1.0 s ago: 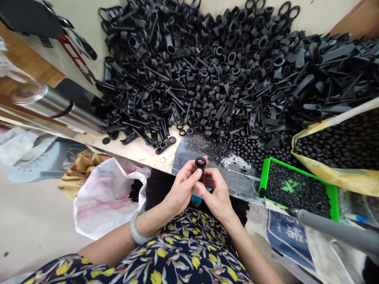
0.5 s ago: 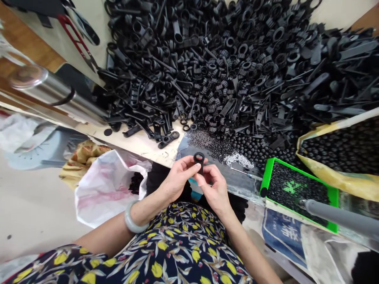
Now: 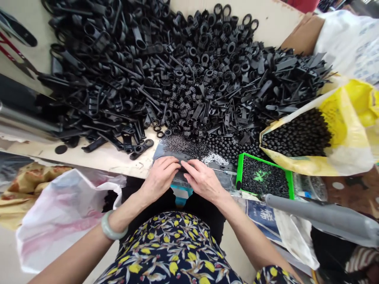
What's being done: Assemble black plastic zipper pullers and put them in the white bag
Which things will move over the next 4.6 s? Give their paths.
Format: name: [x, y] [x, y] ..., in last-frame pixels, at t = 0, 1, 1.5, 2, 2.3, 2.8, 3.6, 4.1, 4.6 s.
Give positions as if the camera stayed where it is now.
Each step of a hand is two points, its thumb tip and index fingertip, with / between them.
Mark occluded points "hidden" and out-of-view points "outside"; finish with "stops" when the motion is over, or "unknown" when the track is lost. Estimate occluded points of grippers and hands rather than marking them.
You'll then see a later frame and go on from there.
black plastic zipper puller: [179, 167] [194, 158] [186, 171] [185, 171] [184, 172] [184, 171] [187, 169] stops
left hand: [175, 170]/[181, 168] [200, 158]/[201, 155] [191, 170]/[195, 167] stops
right hand: [188, 173]/[182, 162] [226, 151]/[222, 149] [213, 160]/[212, 160] [209, 166]/[209, 167] [207, 169]/[207, 170] [208, 168]/[208, 170] [197, 168]/[194, 167] [197, 166]/[196, 172] [197, 166]/[196, 168]

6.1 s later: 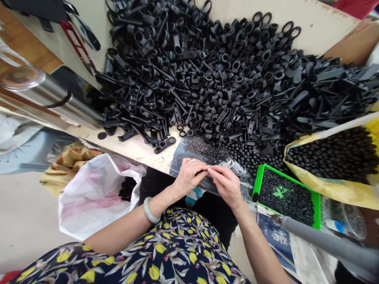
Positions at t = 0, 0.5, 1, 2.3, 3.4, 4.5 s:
gray electric screwdriver: [332, 245] [332, 245] [318, 208] [243, 172] [280, 188] [271, 184]
left hand: [209, 170]/[211, 171] [209, 171]/[210, 172] [210, 170]/[210, 173] [207, 171]/[209, 171] [200, 159]/[200, 163] [210, 169]/[210, 170]
right hand: [214, 176]/[206, 170] [263, 236]/[261, 242] [274, 190]/[290, 189] [225, 163]/[236, 162] [243, 173]/[254, 174] [237, 172]/[248, 172]

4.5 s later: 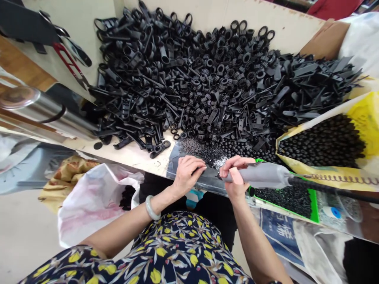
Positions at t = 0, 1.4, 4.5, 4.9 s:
gray electric screwdriver: [258, 174] [257, 169] [289, 210] [289, 210]
left hand: [205, 167]/[205, 170] [204, 170]/[205, 168] [145, 188]/[145, 194] [159, 151]/[163, 144]
right hand: [228, 167]/[239, 166] [224, 162]/[234, 160] unknown

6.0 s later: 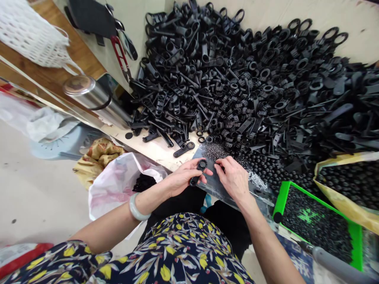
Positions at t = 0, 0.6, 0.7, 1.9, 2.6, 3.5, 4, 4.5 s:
black plastic zipper puller: [198, 172] [201, 174] [202, 175] [200, 179] [201, 175] [207, 164] [204, 174] [200, 168]
left hand: [206, 174]/[208, 162] [208, 177]/[209, 162] [209, 179]/[211, 163] [210, 178]/[212, 170] [210, 174]/[210, 166] [215, 166]/[210, 171] [209, 174]/[211, 176] [211, 171]/[209, 173]
right hand: [217, 165]/[216, 164] [213, 170]/[213, 162] [211, 172]/[211, 162] [209, 174]/[204, 167] [230, 169]/[226, 161] [224, 169]/[220, 168] [215, 172]/[214, 176] [215, 172]/[213, 173]

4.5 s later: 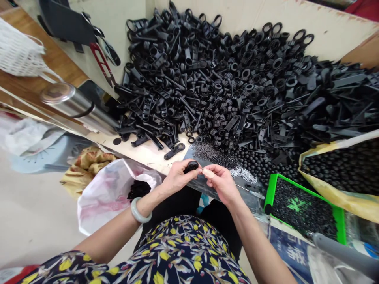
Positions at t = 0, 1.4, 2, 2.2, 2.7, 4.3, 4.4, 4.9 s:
black plastic zipper puller: [190, 167] [190, 171] [183, 166] [180, 168] [186, 172] [197, 179] [197, 179] [196, 185]
left hand: [201, 170]/[199, 172] [203, 164]/[196, 169] [195, 157]/[191, 161] [193, 160]/[188, 163] [198, 164]/[193, 169] [212, 178]/[209, 183] [212, 179]/[208, 182] [208, 174]/[205, 179]
right hand: [204, 170]/[204, 172] [213, 165]/[211, 165] [219, 174]/[218, 171] [214, 171]/[212, 170] [208, 164]/[207, 167] [213, 180]/[211, 180] [213, 181]/[210, 180] [210, 179]/[207, 173]

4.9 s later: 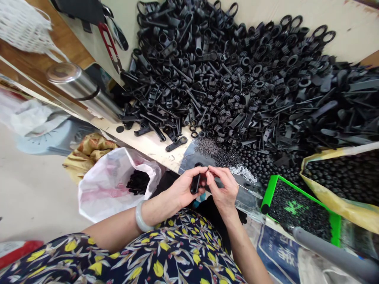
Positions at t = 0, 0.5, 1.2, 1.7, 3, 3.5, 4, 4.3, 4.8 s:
left hand: [209, 169]/[206, 174] [208, 170]/[206, 174] [211, 170]/[204, 174] [211, 170]/[204, 174] [205, 188]/[203, 176] [202, 188]/[201, 177] [200, 189]/[200, 177] stops
right hand: [210, 174]/[208, 168] [210, 173]/[209, 168] [211, 174]/[210, 169] [209, 175]/[208, 170] [206, 182]/[205, 179] [204, 182]/[200, 178] [204, 181]/[200, 179] [203, 179]/[201, 178] [203, 178]/[201, 179]

